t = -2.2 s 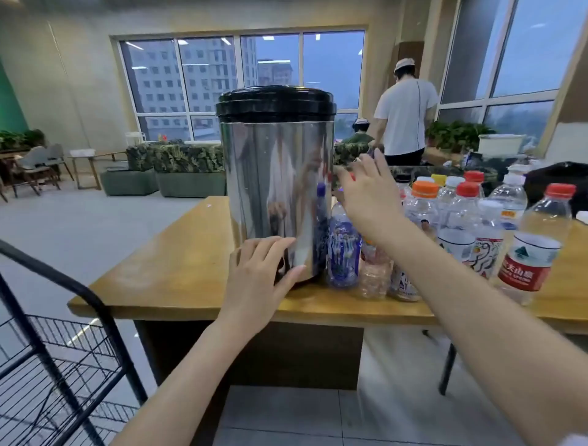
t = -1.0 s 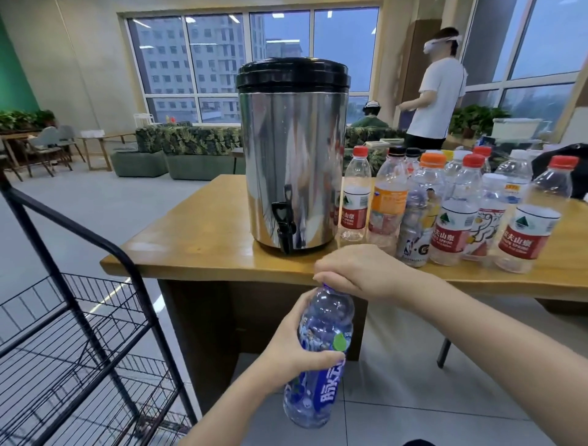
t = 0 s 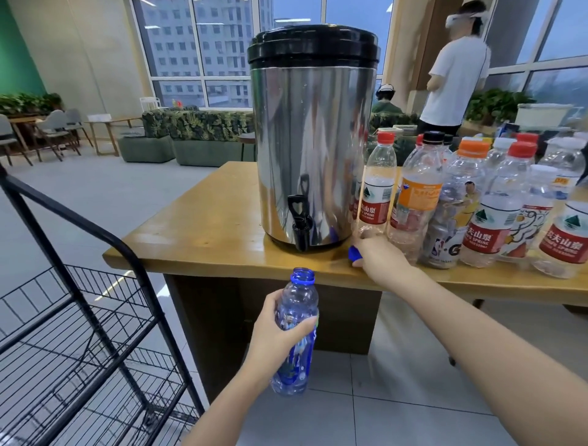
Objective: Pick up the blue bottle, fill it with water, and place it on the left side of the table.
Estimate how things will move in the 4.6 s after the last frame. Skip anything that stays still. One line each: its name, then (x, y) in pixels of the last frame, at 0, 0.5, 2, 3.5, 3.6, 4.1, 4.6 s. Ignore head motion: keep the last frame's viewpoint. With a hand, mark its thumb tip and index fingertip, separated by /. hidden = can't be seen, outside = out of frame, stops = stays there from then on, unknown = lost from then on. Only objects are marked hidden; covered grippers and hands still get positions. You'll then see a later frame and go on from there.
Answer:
blue plastic bottle: (295, 333) (303, 310) stops
black dispenser tap lever: (298, 206) (298, 206) (299, 217) (312, 232) stops
left hand: (318, 322)/(294, 290) (322, 296)/(293, 270) stops
right hand: (357, 260)/(354, 249) (335, 206)/(333, 208) (301, 210)/(293, 203) (310, 241)/(315, 230) (311, 239)/(316, 230) (310, 242)/(314, 230) (324, 237)/(317, 226)

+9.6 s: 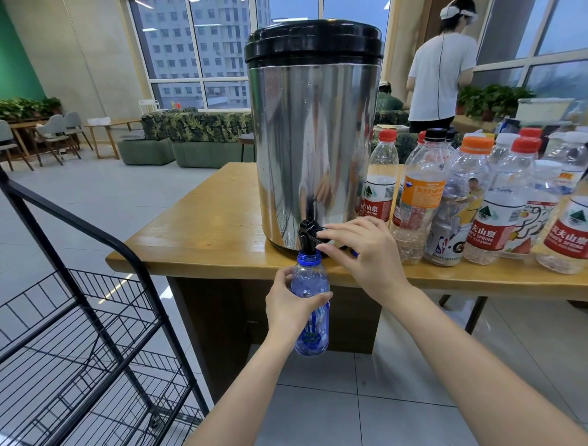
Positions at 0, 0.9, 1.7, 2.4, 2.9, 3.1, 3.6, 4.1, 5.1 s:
blue plastic bottle: (311, 304) (310, 305) (309, 304) (312, 312) (316, 325) (325, 339) (339, 349) (355, 363) (350, 351)
blue bottle cap: hidden hidden hidden (357, 250) (339, 254) (336, 280) (355, 289) (360, 283) (369, 274)
black dispenser tap lever: (314, 231) (314, 231) (305, 213) stops
left hand: (330, 293)/(296, 267) (330, 293)/(294, 267) (329, 294)/(297, 268) (333, 305)/(302, 276) (338, 324)/(308, 286) (347, 335)/(319, 294) (368, 349)/(339, 301) (382, 351)/(351, 302) (374, 344)/(354, 287)
right hand: (322, 244)/(320, 229) (322, 243)/(320, 229) (300, 200)/(297, 198) (352, 253)/(357, 246) (338, 262)/(328, 244) (342, 289)/(318, 272) (334, 298)/(338, 284) (342, 273)/(368, 281) (381, 278)/(342, 266)

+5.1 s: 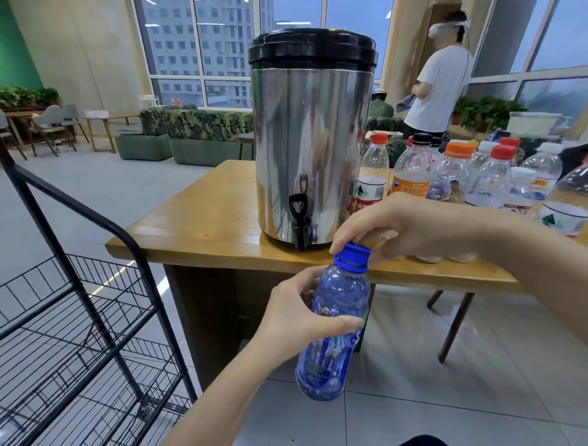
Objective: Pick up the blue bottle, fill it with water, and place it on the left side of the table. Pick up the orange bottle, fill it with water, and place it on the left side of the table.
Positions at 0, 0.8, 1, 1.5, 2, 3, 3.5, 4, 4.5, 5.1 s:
blue plastic bottle: (334, 327) (331, 340) (326, 337) (305, 333) (200, 188) (210, 182) (206, 186) stops
blue bottle cap: (353, 257) (353, 281) (341, 270) (321, 273) (195, 137) (201, 140) stops
clear bottle with orange label: (410, 190) (410, 190) (410, 190) (410, 190) (410, 190) (410, 190) (408, 185) (335, 289) (304, 351) (301, 344)
black bottle cap: (422, 139) (422, 139) (422, 139) (422, 139) (422, 139) (419, 121) (417, 111) (374, 192) (332, 270) (333, 277)
left hand: (357, 324)/(341, 273) (341, 339)/(341, 291) (348, 334)/(335, 284) (330, 332)/(308, 286) (218, 175)/(185, 155) (240, 194)/(200, 166) (262, 173)/(237, 152) (363, 285)/(340, 238) (335, 341)/(332, 299) (332, 335)/(329, 297)
right hand: (365, 263)/(330, 251) (329, 289)/(351, 269) (317, 258)/(354, 272) (307, 271)/(323, 275) (340, 239)/(341, 248) (415, 148)/(422, 113) (393, 131)/(403, 117) (341, 213)/(388, 242) (325, 277)/(322, 277) (317, 276)/(326, 276)

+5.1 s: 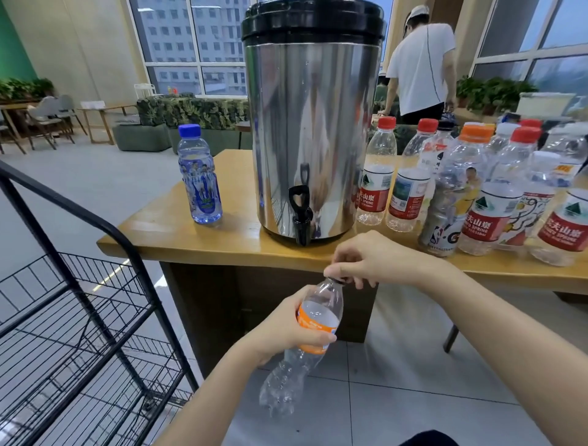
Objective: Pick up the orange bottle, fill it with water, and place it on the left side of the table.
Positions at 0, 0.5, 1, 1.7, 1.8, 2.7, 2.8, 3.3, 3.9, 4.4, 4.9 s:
clear bottle with orange label: (304, 345) (301, 328) (298, 306) stops
black bottle cap: (337, 277) (371, 238) (363, 243) hidden hidden hidden hidden hidden hidden hidden hidden
black dispenser tap lever: (300, 198) (300, 198) (300, 198) (301, 212) (301, 217) (306, 226) (307, 226) (306, 224) stops
left hand: (337, 337)/(333, 295) (317, 300)/(299, 278) (320, 282)/(294, 262) (323, 282)/(296, 260) (324, 281)/(296, 260) (325, 285)/(296, 261) stops
right hand: (320, 275)/(330, 273) (369, 245)/(365, 234) (324, 185)/(321, 168) (301, 216)/(297, 207) (304, 220)/(298, 211) (308, 238)/(304, 225) (308, 237)/(306, 224) (310, 238)/(305, 224) (320, 233)/(315, 224) stops

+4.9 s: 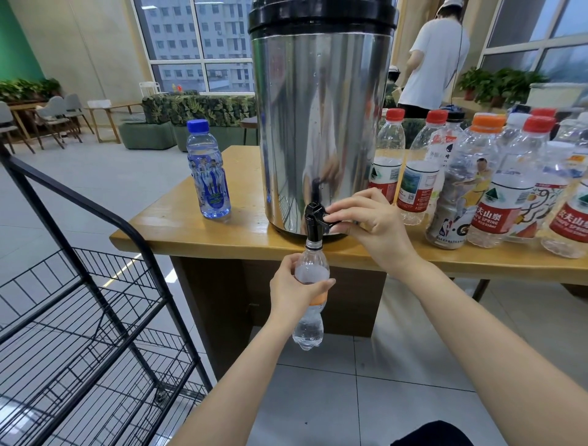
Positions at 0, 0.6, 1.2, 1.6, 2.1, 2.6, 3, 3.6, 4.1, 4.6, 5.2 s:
black dispenser tap lever: (319, 214) (318, 215) (320, 215) (319, 214) (320, 214) (320, 214) (319, 214) (320, 214) (320, 214) (319, 213) (312, 194)
right hand: (333, 225)/(328, 214) (334, 225)/(328, 213) (335, 224)/(329, 212) (335, 225)/(328, 212) (337, 225)/(329, 213) (337, 225)/(328, 213) (337, 224)/(328, 214) (339, 225)/(329, 213) (338, 224)/(329, 213) (334, 220)/(328, 212) (366, 198)/(366, 187)

